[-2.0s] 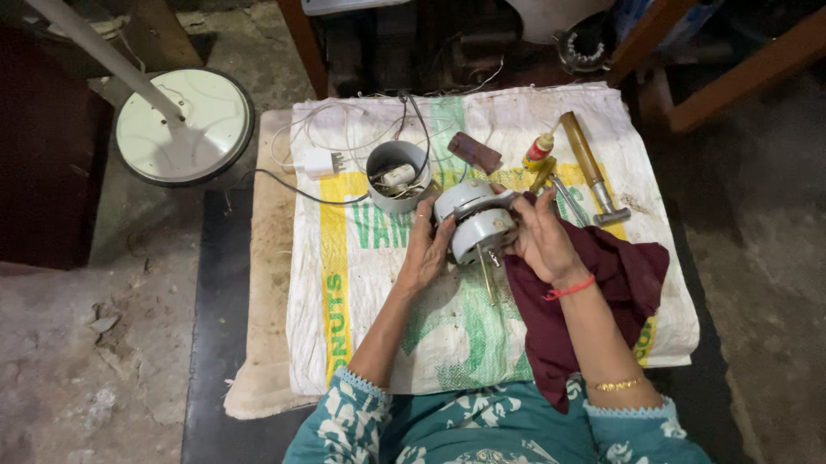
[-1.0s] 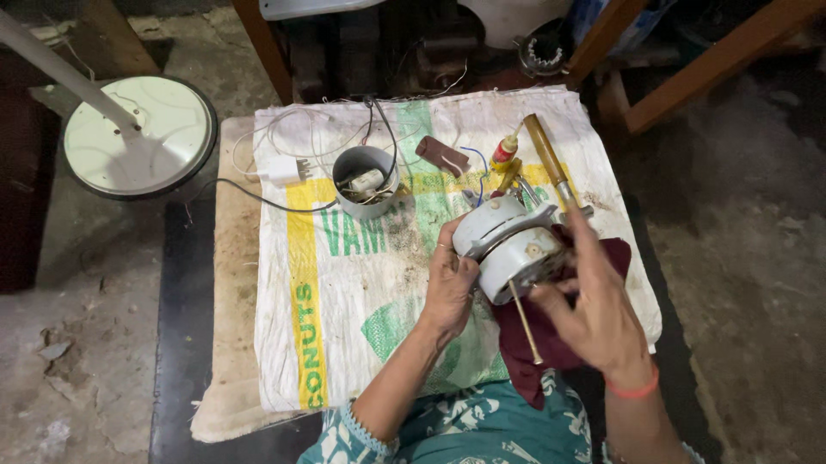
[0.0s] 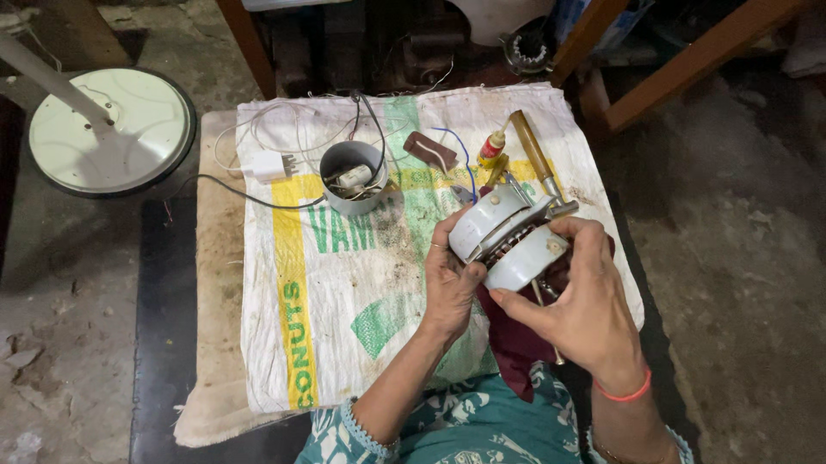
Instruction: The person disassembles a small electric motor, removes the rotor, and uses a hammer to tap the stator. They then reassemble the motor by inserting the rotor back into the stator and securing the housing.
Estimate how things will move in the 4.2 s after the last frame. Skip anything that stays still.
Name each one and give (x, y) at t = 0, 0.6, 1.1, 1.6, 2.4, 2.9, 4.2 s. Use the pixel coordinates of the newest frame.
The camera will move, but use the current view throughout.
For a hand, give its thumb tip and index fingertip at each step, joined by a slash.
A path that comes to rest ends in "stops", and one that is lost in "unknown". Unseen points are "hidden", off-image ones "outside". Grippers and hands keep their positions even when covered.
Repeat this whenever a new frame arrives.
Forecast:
grey motor body with copper stator: (494, 223) (495, 223) (482, 220) (463, 224) (455, 227) (452, 229) (444, 225)
round grey motor end cover: (529, 262) (528, 261) (515, 258) (496, 256) (488, 257) (485, 260) (478, 256)
long brass bolt: (545, 316) (546, 311) (528, 315) (517, 295) (518, 280) (518, 274) (510, 270)
left hand: (479, 270)/(471, 209) (476, 266)/(474, 211) (448, 268)/(465, 216) (450, 261)/(445, 219) (437, 256)/(436, 226) (441, 260)/(434, 224) (438, 263)/(425, 217)
right hand: (499, 293)/(561, 226) (501, 290)/(563, 227) (486, 290)/(552, 228) (484, 280)/(523, 225) (514, 290)/(533, 277) (518, 275)/(528, 261) (513, 266)/(516, 280)

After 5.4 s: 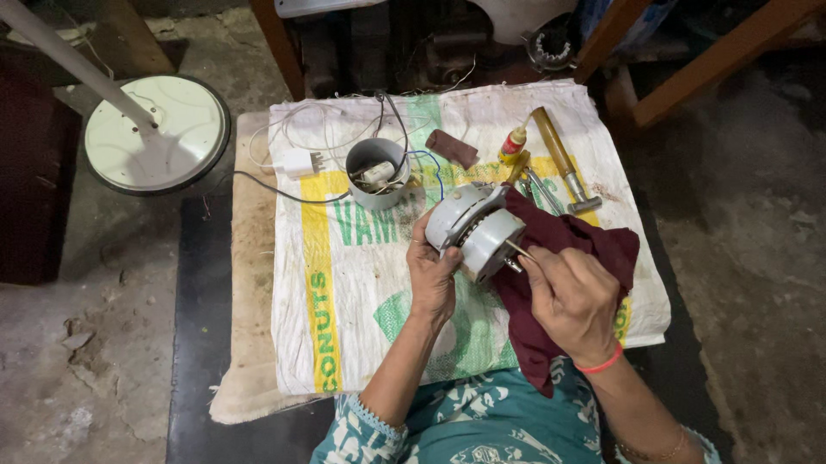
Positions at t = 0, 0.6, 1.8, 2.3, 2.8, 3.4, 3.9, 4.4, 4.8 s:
grey motor body with copper stator: (461, 217) (463, 215) (463, 208) (464, 206) (456, 205) (461, 208) (455, 213) (443, 213) (441, 214)
round grey motor end cover: (493, 245) (497, 242) (485, 234) (489, 235) (487, 235) (493, 237) (487, 239) (471, 236) (472, 238)
left hand: (458, 251)/(441, 208) (464, 249)/(443, 203) (432, 228)/(453, 206) (440, 232)/(445, 207) (447, 240)/(433, 200) (457, 245)/(438, 200) (458, 244)/(434, 206) (443, 239)/(424, 204) (445, 240)/(423, 204)
right hand: (524, 257)/(531, 250) (531, 254)/(540, 253) (522, 246)/(527, 240) (521, 243)/(528, 247) (518, 251)/(529, 245) (525, 251)/(533, 254) (466, 292)/(513, 199) (456, 268)/(500, 225) (453, 270)/(495, 222)

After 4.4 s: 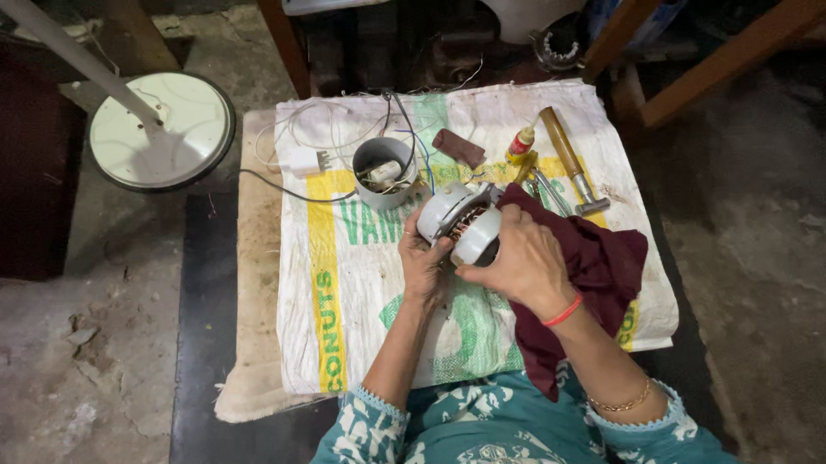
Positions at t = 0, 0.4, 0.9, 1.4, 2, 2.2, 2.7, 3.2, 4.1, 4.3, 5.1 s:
right hand: (464, 268)/(508, 226) (460, 270)/(503, 223) (462, 274)/(503, 219) (455, 272)/(503, 216) (514, 249)/(512, 259) (511, 246)/(515, 255) (506, 242)/(505, 261) (501, 248)/(501, 269) (504, 254)/(508, 259) (499, 249)/(505, 257) (459, 268)/(502, 226)

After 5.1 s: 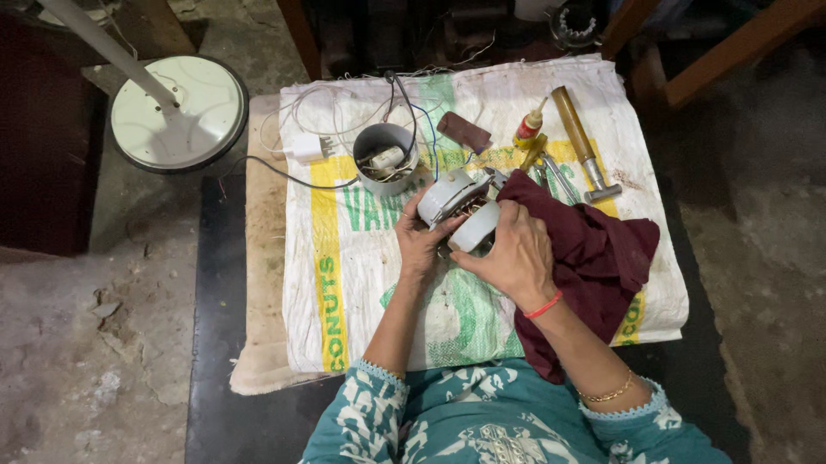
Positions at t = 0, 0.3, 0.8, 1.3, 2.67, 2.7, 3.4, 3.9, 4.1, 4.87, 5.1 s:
round grey motor end cover: (476, 227) (480, 228) (478, 228) (480, 232) (505, 245) (505, 246) (515, 256) (515, 257) (518, 254) (524, 303) (524, 303)
long brass bolt: hidden hidden hidden hidden hidden hidden hidden hidden (545, 262) (545, 251) (567, 248)
left hand: (459, 223)/(436, 191) (459, 223)/(438, 190) (458, 222)/(435, 188) (459, 222)/(436, 188) (455, 215)/(433, 187) (455, 215)/(433, 187) (459, 220)/(436, 188) (458, 219)/(435, 187) (456, 218)/(434, 186) (451, 206)/(429, 178) (449, 210)/(428, 180)
right hand: (457, 254)/(501, 212) (459, 256)/(509, 217) (458, 259)/(506, 220) (459, 261)/(508, 218) (476, 269)/(529, 232) (479, 271)/(532, 233) (503, 282)/(516, 223) (506, 274)/(512, 222) (513, 279)/(536, 220) (536, 255)/(544, 245) (562, 251)/(569, 244)

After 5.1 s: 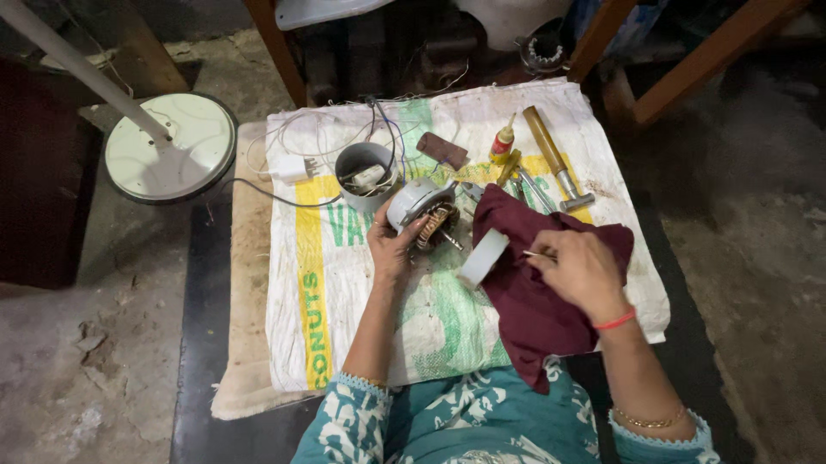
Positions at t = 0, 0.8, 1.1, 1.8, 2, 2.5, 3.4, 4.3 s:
long brass bolt: (539, 255) (546, 239) (546, 239) hidden hidden hidden hidden hidden
hammer with wooden handle: (552, 157) (549, 156) (555, 161) (512, 230) (503, 234) (510, 226) (501, 235) (509, 233)
right hand: (530, 255)/(536, 248) (569, 182)/(546, 168) (573, 183)/(551, 176) (501, 232)/(495, 210) (486, 232)/(480, 209) (487, 222)/(482, 202) (476, 233)/(472, 214) (486, 226)/(482, 209)

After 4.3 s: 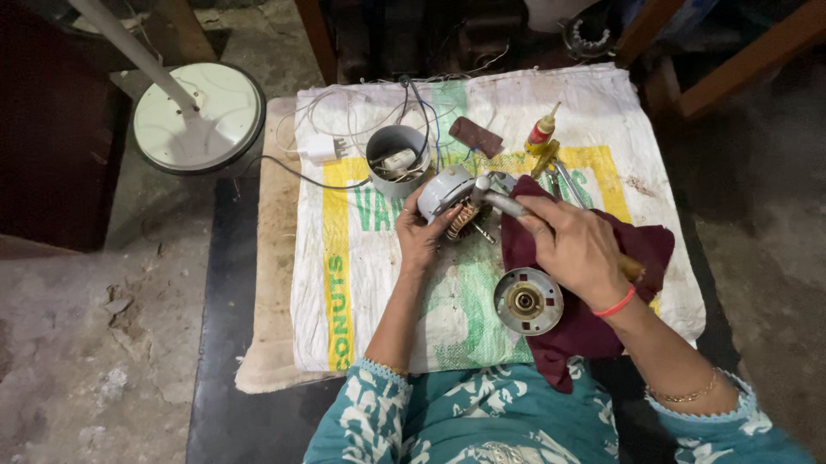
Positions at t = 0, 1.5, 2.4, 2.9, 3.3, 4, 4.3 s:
left hand: (455, 213)/(434, 184) (431, 208)/(427, 184) (437, 210)/(432, 184) (441, 213)/(434, 185) (453, 213)/(437, 185) (443, 208)/(436, 184) (441, 210)/(435, 185)

